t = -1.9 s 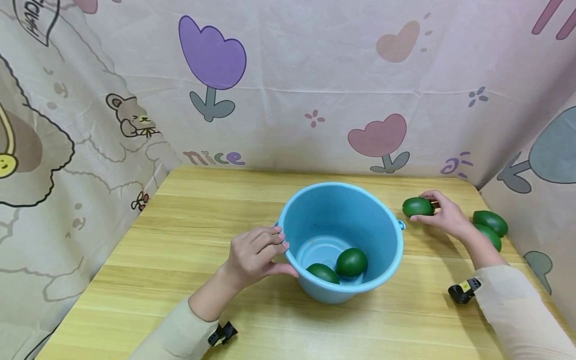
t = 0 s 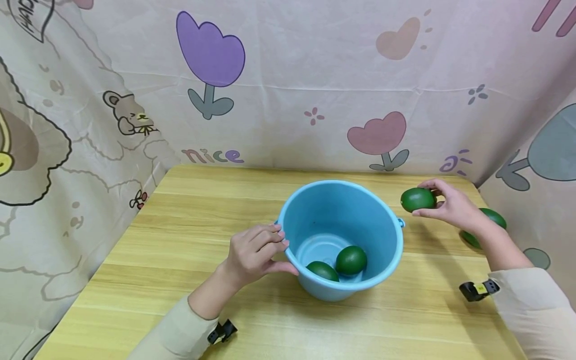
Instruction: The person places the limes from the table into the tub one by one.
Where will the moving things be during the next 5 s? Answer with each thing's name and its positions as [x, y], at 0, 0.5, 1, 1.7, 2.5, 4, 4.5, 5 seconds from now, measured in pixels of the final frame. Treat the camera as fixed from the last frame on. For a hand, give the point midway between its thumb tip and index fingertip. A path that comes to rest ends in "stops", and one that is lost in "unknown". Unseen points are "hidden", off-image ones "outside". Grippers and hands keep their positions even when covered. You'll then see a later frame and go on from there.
green lime: [419, 200] [421, 198] [421, 197] [423, 196] [419, 198] [408, 194] [398, 200] [383, 204]
right hand: [415, 201] [418, 200] [418, 199] [420, 197] [418, 201] [407, 195] [395, 199] [379, 203]

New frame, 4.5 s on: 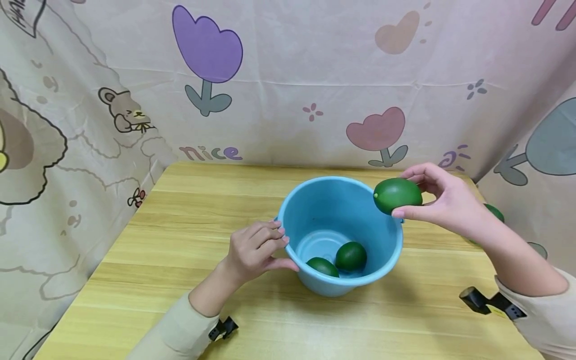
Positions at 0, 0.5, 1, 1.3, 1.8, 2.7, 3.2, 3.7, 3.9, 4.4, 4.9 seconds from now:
green lime: [398, 196] [382, 200] [370, 201] [361, 203] [349, 204] [308, 245] stops
right hand: [395, 195] [379, 199] [365, 201] [354, 204] [344, 204] [361, 193] [375, 190] [386, 185] [391, 184] [406, 184] [415, 186]

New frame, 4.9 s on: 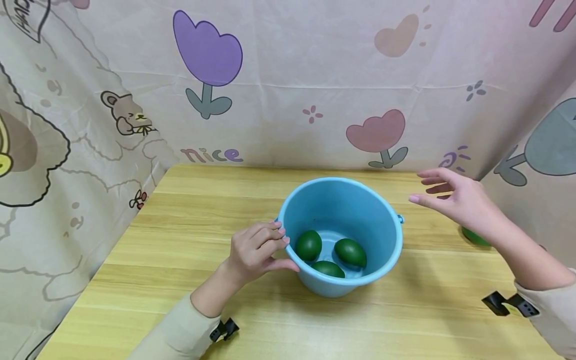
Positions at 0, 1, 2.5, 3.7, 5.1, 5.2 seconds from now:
right hand: [415, 187] [445, 182] [470, 181] [480, 198] [483, 219] [483, 220]

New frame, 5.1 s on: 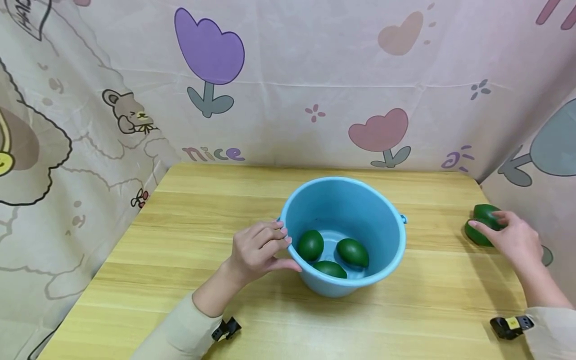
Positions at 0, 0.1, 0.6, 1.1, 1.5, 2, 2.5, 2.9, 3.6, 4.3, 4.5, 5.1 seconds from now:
green lime: [481, 232] [481, 232] [483, 231] [481, 232] [480, 233] [477, 234] [474, 234] [470, 233] [466, 232] [463, 225] [463, 223] [466, 217]
right hand: [487, 219] [486, 220] [483, 225] [482, 228] [481, 229] [478, 230] [476, 230] [470, 229] [464, 226] [459, 223] [460, 220] [463, 216]

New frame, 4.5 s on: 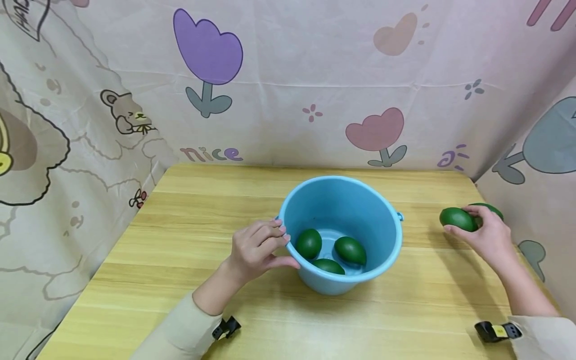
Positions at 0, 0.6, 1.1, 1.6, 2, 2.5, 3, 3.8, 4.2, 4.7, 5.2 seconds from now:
green lime: [458, 220] [460, 214] [459, 211] [451, 206] [450, 201] [450, 197] [441, 193] [420, 189] [406, 189] [387, 193] [363, 205]
right hand: [455, 217] [459, 213] [457, 208] [449, 203] [448, 199] [446, 194] [437, 192] [415, 189] [401, 189] [381, 194] [355, 206]

